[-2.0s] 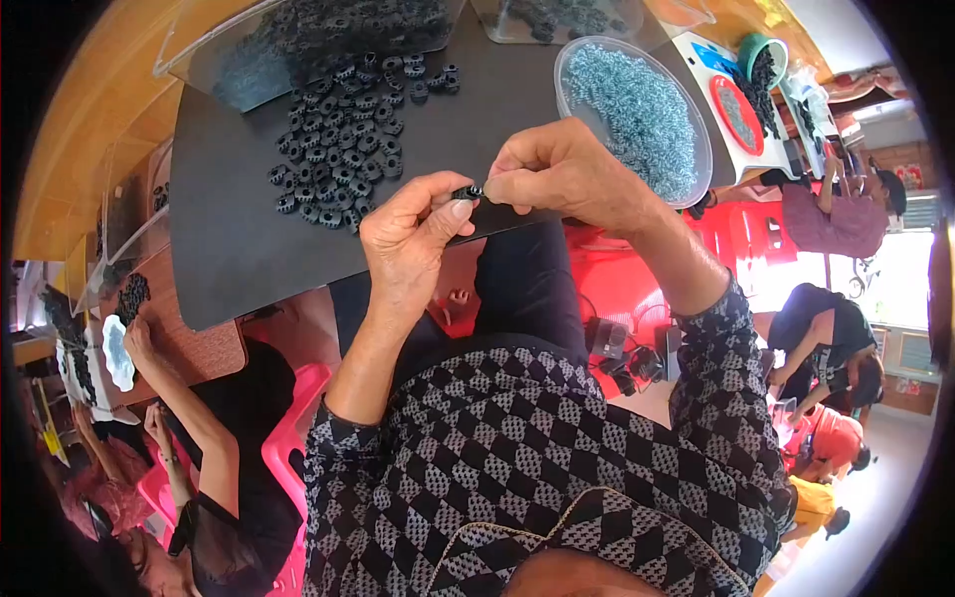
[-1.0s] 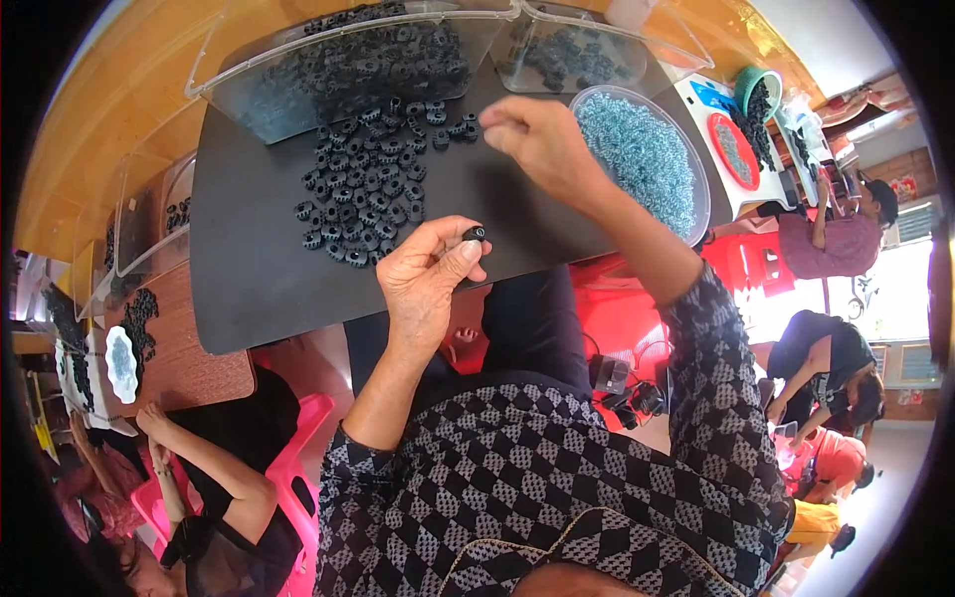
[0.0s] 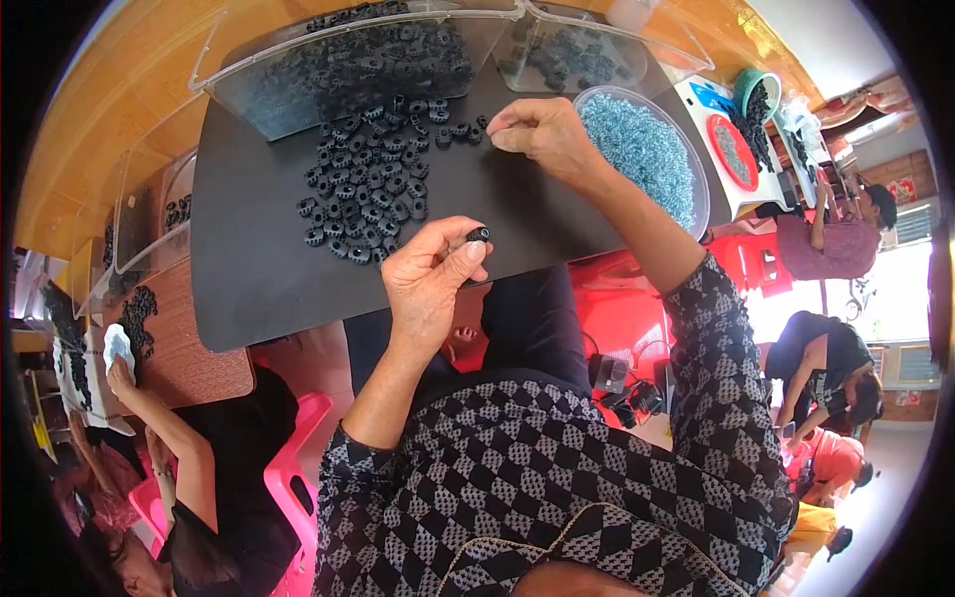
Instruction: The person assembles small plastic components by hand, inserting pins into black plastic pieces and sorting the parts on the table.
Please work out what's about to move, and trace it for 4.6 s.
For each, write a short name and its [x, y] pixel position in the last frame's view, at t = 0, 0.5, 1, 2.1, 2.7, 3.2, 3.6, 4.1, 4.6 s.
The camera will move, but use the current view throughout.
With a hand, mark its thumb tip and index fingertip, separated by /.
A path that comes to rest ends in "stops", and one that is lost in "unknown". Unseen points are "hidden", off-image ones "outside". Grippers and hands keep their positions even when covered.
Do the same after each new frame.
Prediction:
black plastic clip half: [477, 236] [469, 224] [468, 233] [466, 241] [465, 245] [468, 252] stops
black plastic clip half: hidden [482, 209] [481, 223] [474, 233] [474, 240] [478, 248] stops
right hand: [495, 139]/[491, 133] [497, 199]/[489, 196] [496, 221]/[488, 212] [485, 230]/[483, 223] [483, 232]/[483, 224] [488, 260]/[509, 246] [497, 263]/[509, 251] stops

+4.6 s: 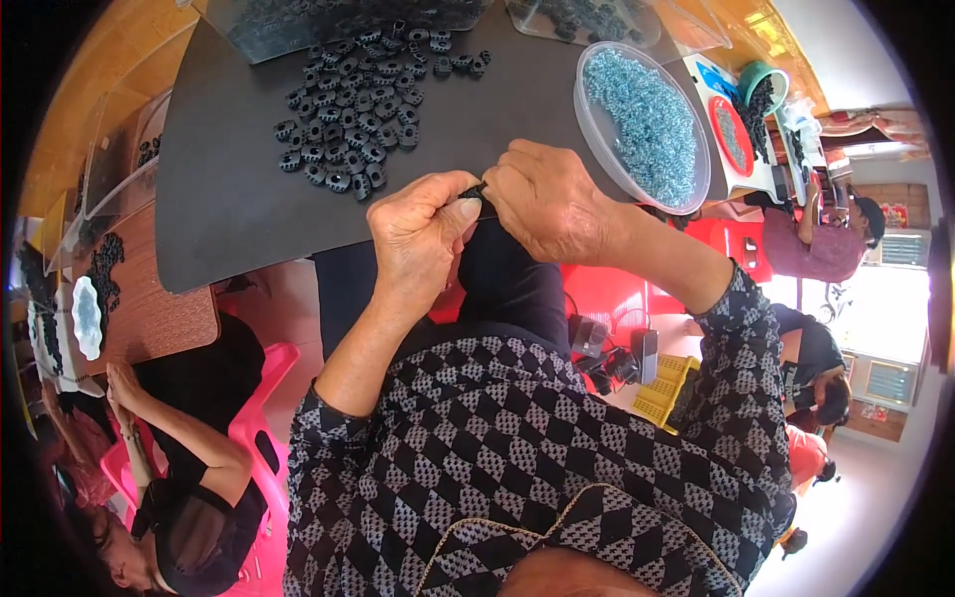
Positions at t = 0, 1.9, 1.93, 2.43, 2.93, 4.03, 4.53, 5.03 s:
left hand: [475, 202]/[479, 186] [453, 172]/[471, 181] [453, 172]/[471, 181] [450, 171]/[467, 183] [446, 174]/[464, 184] [465, 189]/[472, 179] [485, 174]/[487, 167] [474, 165]/[476, 159]
right hand: [499, 209]/[512, 199] [471, 199]/[499, 181] [471, 199]/[499, 181] [470, 201]/[498, 183] [465, 202]/[499, 187] outside [480, 81]/[493, 69] [463, 95]/[480, 87]

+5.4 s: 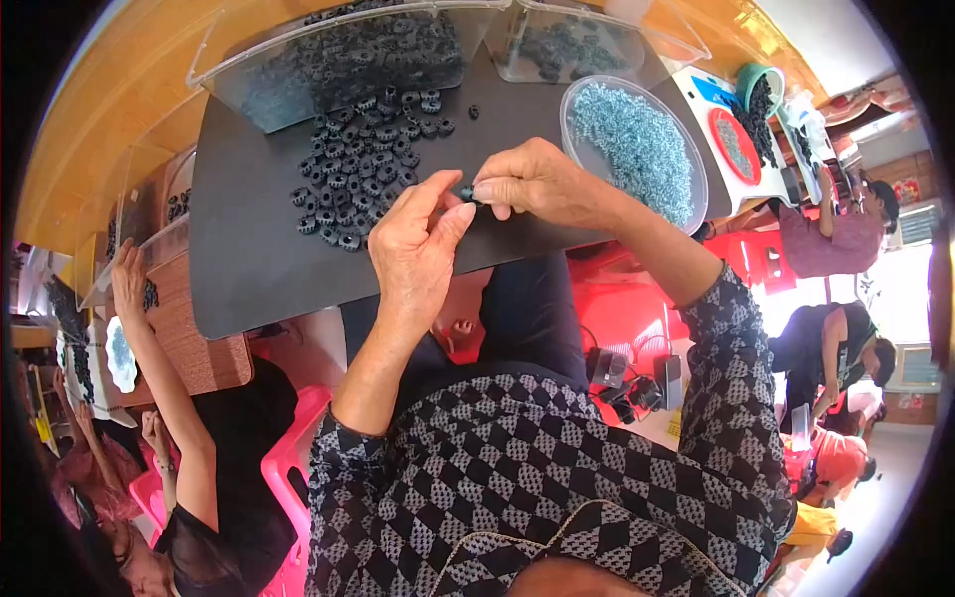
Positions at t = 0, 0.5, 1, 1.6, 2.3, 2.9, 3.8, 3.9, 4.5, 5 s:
black plastic clip half: [466, 193] [468, 208] [466, 210] [472, 212] [473, 223] [473, 221] hidden hidden [472, 215] [474, 223]
black plastic clip half: [473, 112] [473, 112] [473, 112] [473, 112] [473, 112] [473, 112] [473, 112] [473, 112] [473, 112] [481, 142]
left hand: [465, 209]/[456, 182] [472, 209]/[464, 190] [470, 218]/[458, 195] [472, 218]/[465, 194] [467, 231]/[462, 212] [468, 231]/[466, 213] [471, 228]/[467, 211] [468, 228]/[466, 212] [475, 226]/[470, 210] [474, 234]/[469, 217]
right hand: [479, 188]/[482, 199] [483, 191]/[485, 218] [485, 210]/[481, 207] [516, 164]/[507, 171] [583, 145]/[593, 144] [599, 141]/[602, 138] [499, 258]/[463, 207] [496, 270]/[462, 215] [492, 103]/[500, 103] [501, 125]/[497, 117]

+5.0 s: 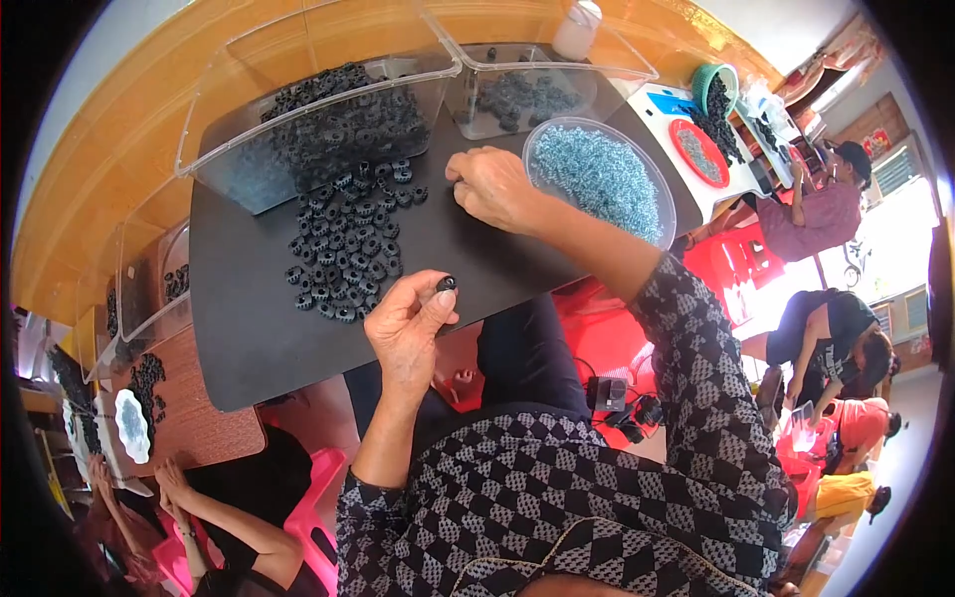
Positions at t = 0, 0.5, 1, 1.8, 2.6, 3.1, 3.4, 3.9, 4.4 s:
black plastic clip half: [446, 284] [438, 272] [441, 282] [442, 293] [444, 295] [444, 301] [445, 303] [444, 295] [442, 295]
black plastic clip half: [447, 207] [457, 245] [447, 275] [450, 289] [452, 292] [450, 297] [451, 299] [450, 290] [447, 289]
right hand: [464, 185]/[460, 178] [468, 252]/[458, 237] [463, 270]/[457, 265] [461, 281]/[466, 281] [467, 289]/[473, 291] [467, 297]/[473, 290] [465, 296]/[472, 288] [466, 290]/[462, 280] [458, 291]/[458, 282]

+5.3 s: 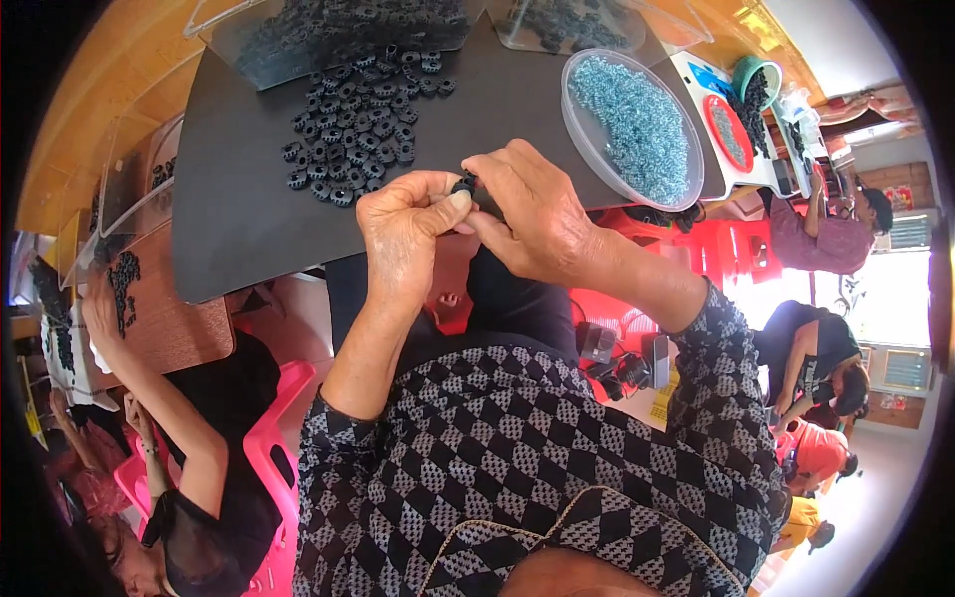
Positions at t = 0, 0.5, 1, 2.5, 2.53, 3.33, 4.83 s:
left hand: [464, 192]/[465, 183] [461, 195]/[461, 187] [447, 181]/[463, 176] [429, 120]/[450, 109] [433, 124]/[452, 112] [462, 197]/[453, 169] [460, 180]/[458, 165]
right hand: [480, 211]/[478, 179] [474, 216]/[483, 205] [465, 203]/[489, 184] [570, 101]/[573, 102] [568, 103]/[570, 103] [534, 158]/[538, 144] [489, 174]/[481, 158]

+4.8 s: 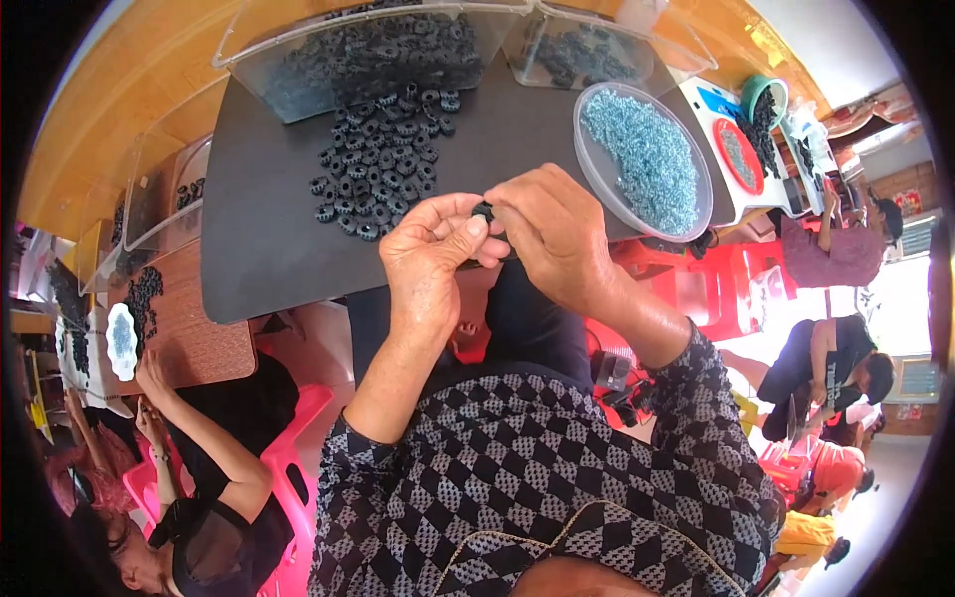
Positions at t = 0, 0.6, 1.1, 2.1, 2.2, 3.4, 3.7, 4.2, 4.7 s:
black plastic clip half: [482, 212] [482, 205] [491, 217] [482, 209] [482, 208] [487, 229] [489, 234] [488, 236] [490, 243]
black plastic clip half: hidden hidden [466, 152] [495, 173] [495, 176] [500, 219] [499, 223] [499, 227] [501, 234]
left hand: [481, 217]/[479, 203] [481, 211]/[478, 199] [489, 224]/[487, 208] [483, 217]/[482, 198] [482, 216]/[482, 196] [491, 236]/[490, 214] [496, 237]/[492, 219] [496, 241]/[492, 224] [498, 252]/[494, 229]
right hand: [509, 212]/[502, 197] [467, 115]/[459, 107] [478, 137]/[461, 134] [504, 175]/[501, 162] [507, 180]/[503, 167] [514, 217]/[510, 210] [509, 221]/[503, 212] [511, 225]/[502, 218] [513, 228]/[515, 232]

